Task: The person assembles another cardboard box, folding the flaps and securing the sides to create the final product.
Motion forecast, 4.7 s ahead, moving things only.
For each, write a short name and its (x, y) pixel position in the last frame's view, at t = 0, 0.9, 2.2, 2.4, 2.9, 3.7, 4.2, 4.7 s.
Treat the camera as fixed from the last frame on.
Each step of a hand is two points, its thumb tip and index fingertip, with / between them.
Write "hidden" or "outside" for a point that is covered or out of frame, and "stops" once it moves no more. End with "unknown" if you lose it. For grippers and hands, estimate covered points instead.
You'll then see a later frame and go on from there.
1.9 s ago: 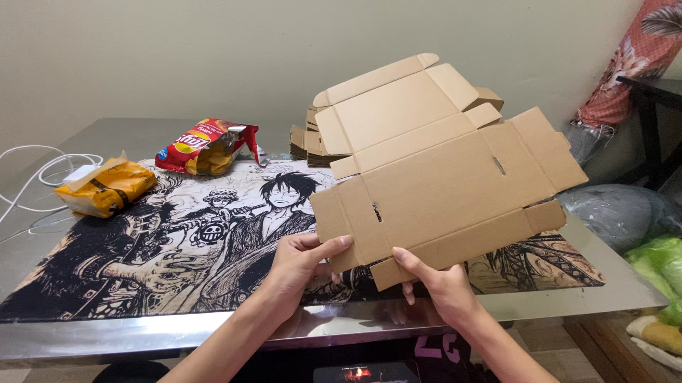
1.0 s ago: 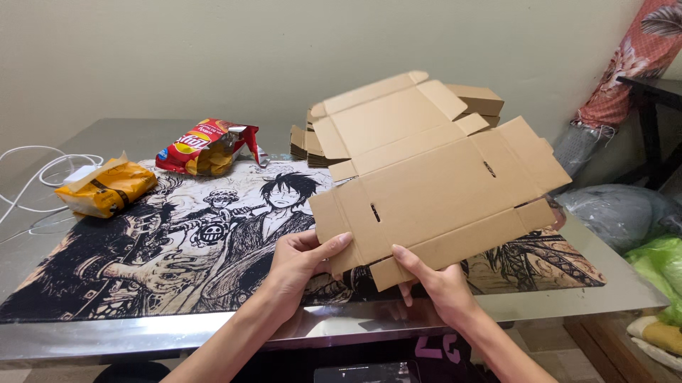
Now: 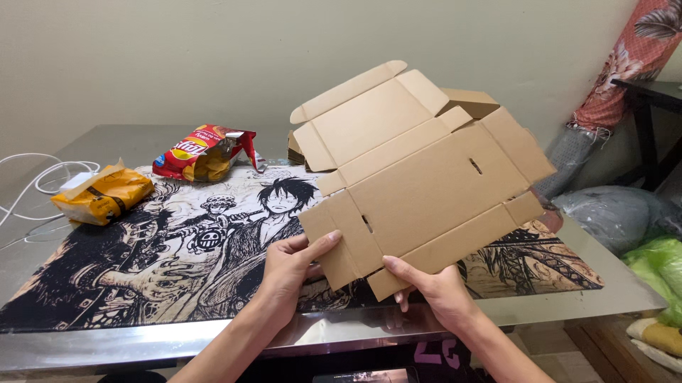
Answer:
flat brown cardboard box blank: (405, 168) (399, 167) (362, 170) (359, 168) (334, 176) (325, 179) (318, 178) (318, 186)
left hand: (336, 237)/(338, 235) (324, 231)/(326, 225) (328, 231)/(331, 233) (334, 236)/(335, 237) (340, 237)/(338, 233) (343, 239)/(341, 240) (341, 237)/(328, 228) (351, 245)/(344, 235)
right hand: (387, 261)/(390, 272) (385, 261)/(395, 283) (406, 241)/(401, 248) (410, 239)/(406, 243) (399, 248)/(398, 261) (395, 251)/(397, 259) (395, 247)/(391, 240) (397, 249)/(392, 245)

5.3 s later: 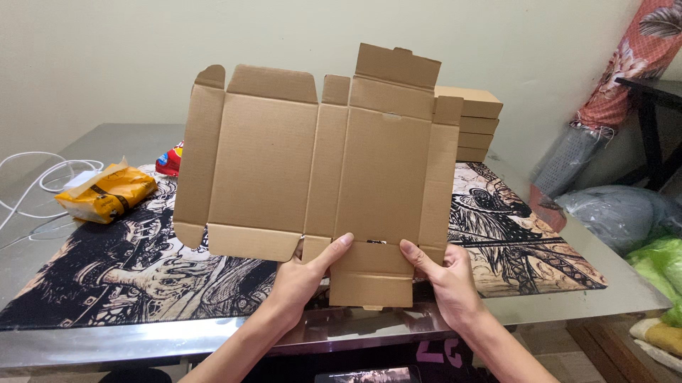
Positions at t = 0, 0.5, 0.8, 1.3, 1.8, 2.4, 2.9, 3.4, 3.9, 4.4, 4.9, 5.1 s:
flat brown cardboard box blank: (335, 170) (332, 172) (348, 163) (343, 172) (349, 166) (342, 154) (343, 162) (345, 158) (368, 159) (375, 157) stops
left hand: (348, 241)/(334, 234) (350, 240)/(344, 233) (344, 233)/(349, 240) (348, 237)/(360, 250) (327, 220)/(335, 235) (320, 219)/(332, 220) (336, 226)/(348, 241) (336, 224)/(351, 240) (320, 221)/(327, 224) (328, 226)/(329, 220) (329, 229)/(332, 231) (332, 228)/(336, 229)
right hand: (405, 247)/(403, 243) (412, 241)/(407, 231) (423, 235)/(424, 222) (426, 233)/(428, 216) (430, 228)/(430, 216) (414, 234)/(413, 248) (420, 231)/(420, 247) (408, 241)/(412, 243) (441, 226)/(464, 238) (430, 230)/(453, 235) (424, 229)/(419, 240) (424, 232)/(427, 237)

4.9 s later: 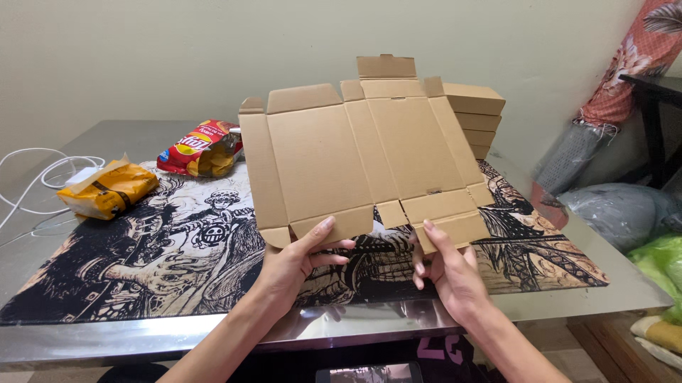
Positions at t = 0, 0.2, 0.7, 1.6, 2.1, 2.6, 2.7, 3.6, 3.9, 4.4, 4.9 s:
flat brown cardboard box blank: (375, 151) (378, 149) (379, 156) (404, 182) (412, 174) (409, 183) (410, 176) (410, 162) (413, 162) (423, 169) (420, 173)
left hand: (330, 225)/(333, 227) (333, 224)/(336, 225) (335, 225)/(336, 212) (387, 284)/(385, 265) (366, 261)/(364, 257) (364, 256)/(361, 256) (364, 257)/(360, 261) (369, 256)/(363, 258) (369, 257)/(361, 257) (373, 263)/(367, 266) (373, 263)/(368, 268)
right hand: (425, 225)/(420, 236) (425, 228)/(428, 233) (422, 229)/(412, 241) (424, 226)/(421, 245) (447, 220)/(430, 237) (434, 223)/(430, 247) (431, 224)/(427, 243) (419, 231)/(428, 234) (412, 236)/(423, 237) (402, 244)/(407, 248) (394, 253)/(397, 256)

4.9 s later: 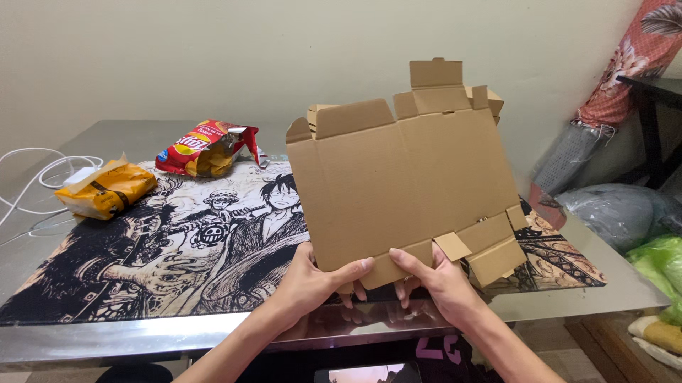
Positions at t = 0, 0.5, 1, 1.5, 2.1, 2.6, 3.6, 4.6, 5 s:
flat brown cardboard box blank: (419, 173) (416, 174) (414, 181) (414, 175) (395, 153) (376, 162) (375, 128) (360, 124) (356, 127)
left hand: (373, 262)/(367, 268) (376, 266)/(382, 275) (379, 275)/(382, 301) (379, 268)/(379, 294) (364, 254)/(363, 247) (349, 241)/(341, 228) (342, 234)/(334, 217) (338, 229)/(326, 210) (338, 231)/(326, 210)
right hand: (394, 253)/(396, 256) (404, 246)/(411, 246) (416, 234)/(420, 241) (412, 238)/(416, 243) (393, 256)/(394, 280) (396, 255)/(386, 259) (413, 234)/(411, 242) (405, 240)/(413, 247) (407, 238)/(411, 245)

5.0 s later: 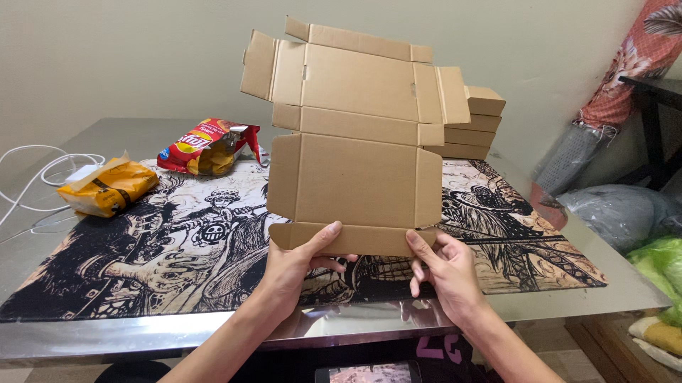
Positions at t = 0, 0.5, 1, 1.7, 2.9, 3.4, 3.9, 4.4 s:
flat brown cardboard box blank: (358, 126) (357, 127) (375, 125) (393, 123) (394, 123) (394, 125) (385, 125) (370, 125)
left hand: (340, 229)/(327, 208) (343, 229)/(335, 211) (350, 232)/(340, 213) (321, 215)/(324, 216) (325, 221)/(325, 221) (328, 229)/(324, 227) (332, 221)/(332, 233) (332, 225)/(329, 243)
right hand: (408, 237)/(412, 244) (416, 231)/(416, 241) (419, 232)/(418, 244) (433, 226)/(435, 242) (435, 226)/(440, 242) (436, 225)/(442, 242) (430, 227)/(430, 241) (415, 234)/(416, 233)

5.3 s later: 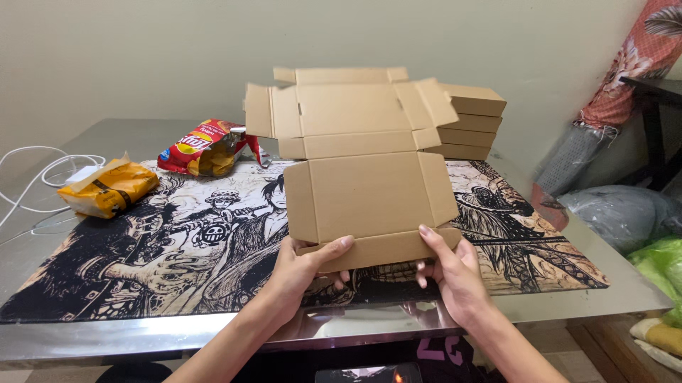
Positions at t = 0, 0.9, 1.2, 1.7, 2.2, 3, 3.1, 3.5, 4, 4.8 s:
flat brown cardboard box blank: (360, 146) (363, 145) (357, 142) (359, 143) (359, 142) (361, 146) (362, 146) (373, 148) (371, 155) (378, 140)
right hand: (421, 230)/(435, 236) (418, 231)/(417, 240) (426, 226)/(418, 239) (429, 225)/(423, 239) (428, 225)/(425, 240) (423, 229)/(424, 235) (424, 230)/(426, 235) (411, 239)/(415, 255) (413, 239)/(417, 251) (410, 244)/(410, 267)

